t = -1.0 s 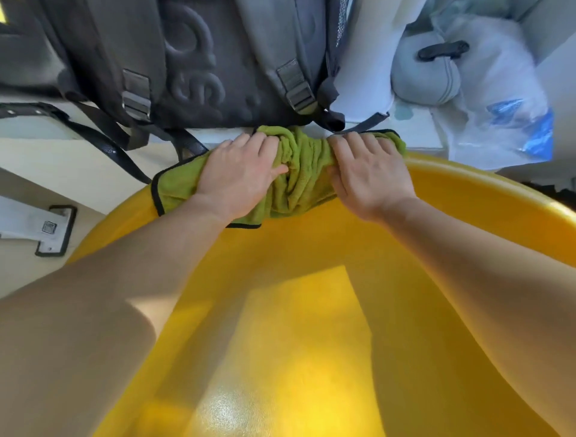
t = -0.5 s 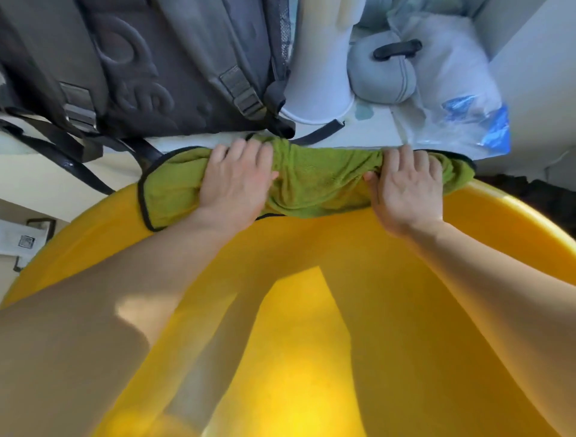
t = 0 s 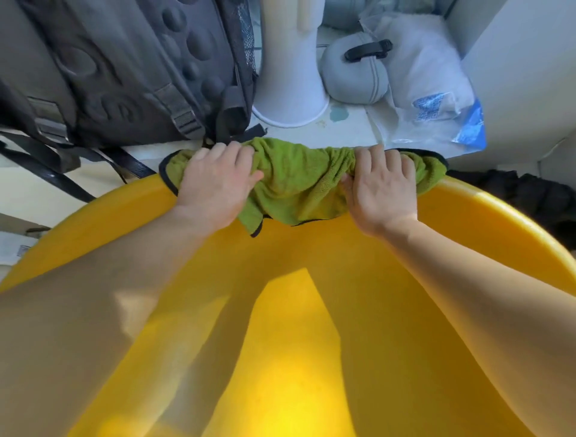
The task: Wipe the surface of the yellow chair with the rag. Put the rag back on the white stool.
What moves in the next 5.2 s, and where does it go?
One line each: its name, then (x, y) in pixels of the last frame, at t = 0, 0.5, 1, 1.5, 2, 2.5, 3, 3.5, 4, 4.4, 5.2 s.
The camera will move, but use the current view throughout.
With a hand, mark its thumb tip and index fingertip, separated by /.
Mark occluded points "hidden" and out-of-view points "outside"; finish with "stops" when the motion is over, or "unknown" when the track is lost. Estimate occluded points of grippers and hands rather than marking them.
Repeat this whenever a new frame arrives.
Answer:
green and gray rag: (301, 178) (358, 183) (392, 190) (459, 202) (482, 229) (533, 266) outside outside outside outside outside
left hand: (256, 173)/(237, 158) (326, 165)/(311, 150) (384, 169)/(371, 159) (461, 185)/(457, 171) (457, 190)/(455, 175) (505, 214)/(506, 202) outside/(575, 272) outside outside outside outside
right hand: (348, 171)/(363, 159) (437, 197)/(453, 181) (425, 190)/(434, 178) (481, 208)/(488, 209) (549, 242)/(553, 249) outside outside outside outside outside outside

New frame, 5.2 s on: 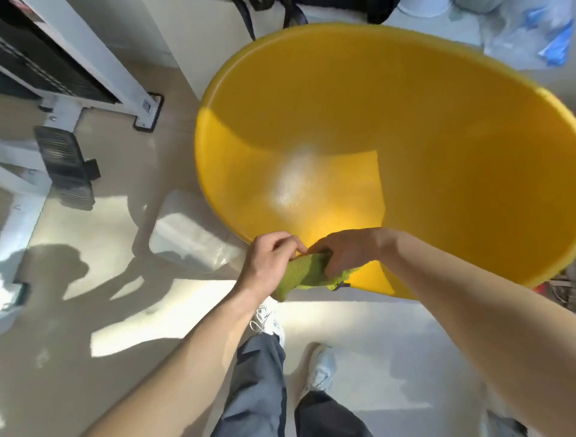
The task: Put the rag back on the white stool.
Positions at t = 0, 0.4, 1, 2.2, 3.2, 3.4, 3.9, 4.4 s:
green and gray rag: (306, 272) (357, 304) (10, 423) outside (94, 218) (94, 184) (182, 237) (195, 233)
left hand: (298, 242)/(305, 251) (318, 275)/(324, 274) unknown
right hand: (329, 276)/(323, 273) (347, 256)/(344, 251) (356, 305)/(368, 279) outside (153, 195)/(153, 188) (167, 177)/(159, 173) (221, 255)/(217, 248) (221, 230)/(243, 213)

